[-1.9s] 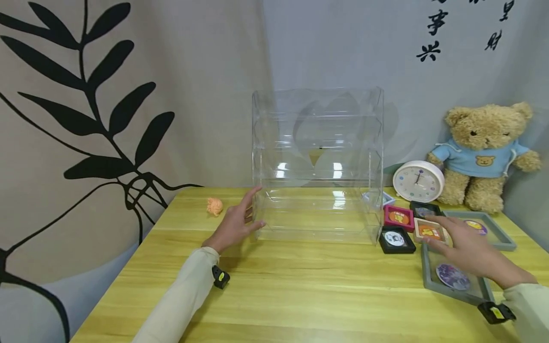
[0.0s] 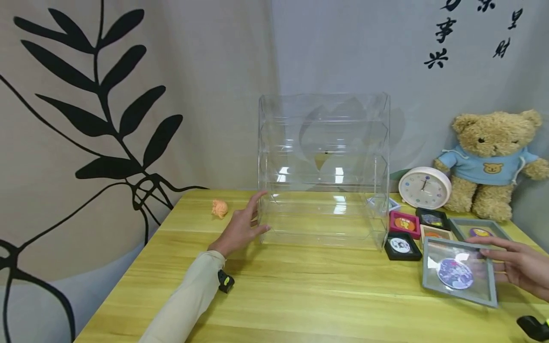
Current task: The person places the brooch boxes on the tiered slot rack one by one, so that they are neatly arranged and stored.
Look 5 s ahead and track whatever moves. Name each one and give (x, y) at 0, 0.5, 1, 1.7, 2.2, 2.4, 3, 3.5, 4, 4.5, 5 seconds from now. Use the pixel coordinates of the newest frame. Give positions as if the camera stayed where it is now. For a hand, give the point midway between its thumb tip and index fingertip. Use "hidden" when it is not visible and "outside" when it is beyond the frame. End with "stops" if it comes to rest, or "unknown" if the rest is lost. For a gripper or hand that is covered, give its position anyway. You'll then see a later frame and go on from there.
gray brooch box with purple patterned badge: hidden (437, 247) (413, 217) (385, 173) (365, 136) (356, 120) (340, 80) (329, 97) (317, 98) (300, 97) (287, 97)

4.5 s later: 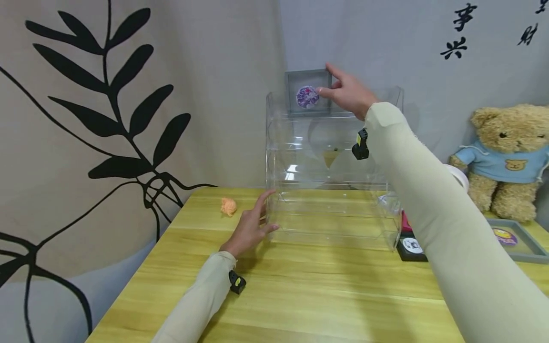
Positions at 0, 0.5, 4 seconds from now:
gray brooch box with purple patterned badge: (308, 93) (294, 93) (294, 93)
right hand: (317, 74) (306, 84) (540, 214)

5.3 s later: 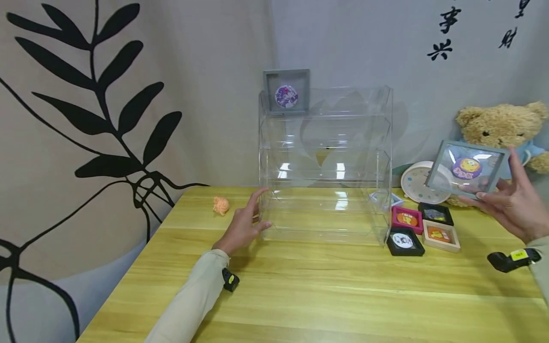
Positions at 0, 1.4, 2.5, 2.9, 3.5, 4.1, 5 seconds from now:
gray brooch box with yellow and purple cartoon badge: (467, 171) (371, 70) (347, 92) (346, 91) (342, 89) stops
right hand: (489, 170) (385, 66) (365, 63) (364, 74) (390, 111) (438, 221) (442, 238)

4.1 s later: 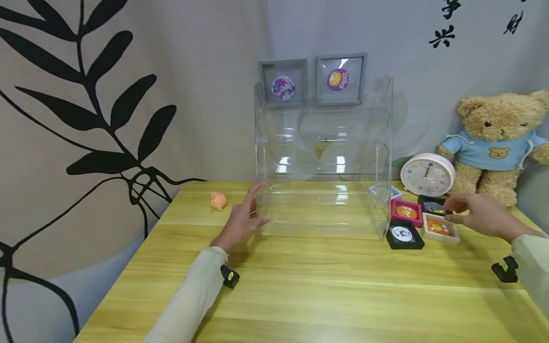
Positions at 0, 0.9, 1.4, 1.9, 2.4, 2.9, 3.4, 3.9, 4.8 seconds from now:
cream brooch box with orange badge: (440, 229) (442, 235) (442, 235) (446, 233) (430, 205) (394, 189) (360, 157) (332, 115) (314, 121)
right hand: (439, 215) (442, 232) (437, 232) (441, 222) (431, 196) (394, 177) (361, 146) (331, 108) (313, 114)

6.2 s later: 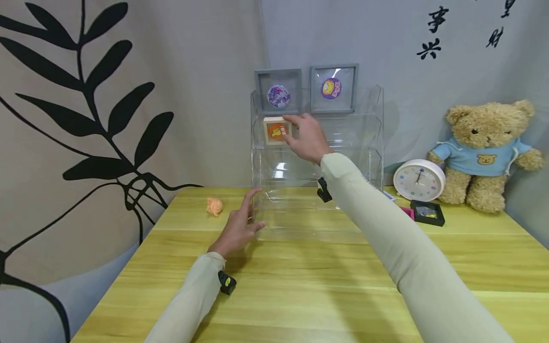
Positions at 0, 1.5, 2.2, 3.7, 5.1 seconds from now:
pink brooch box with orange badge: (408, 213) (408, 213) (401, 218) (408, 211) (342, 142)
right hand: (279, 127) (394, 201) (396, 216) (404, 197) (336, 128)

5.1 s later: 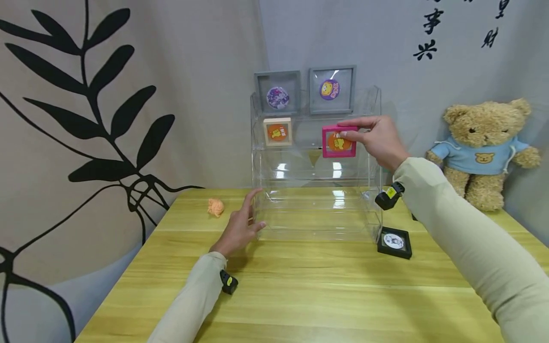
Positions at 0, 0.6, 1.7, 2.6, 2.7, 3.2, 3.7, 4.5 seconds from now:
pink brooch box with orange badge: (340, 141) (321, 121) (305, 130) stops
black brooch box with white badge: (394, 242) (394, 242) (394, 242) (394, 242) (394, 242) (394, 242) (396, 241) (410, 217)
right hand: (335, 128) (318, 111) (305, 125) (383, 191) (387, 202) (393, 235) (394, 231) (412, 204)

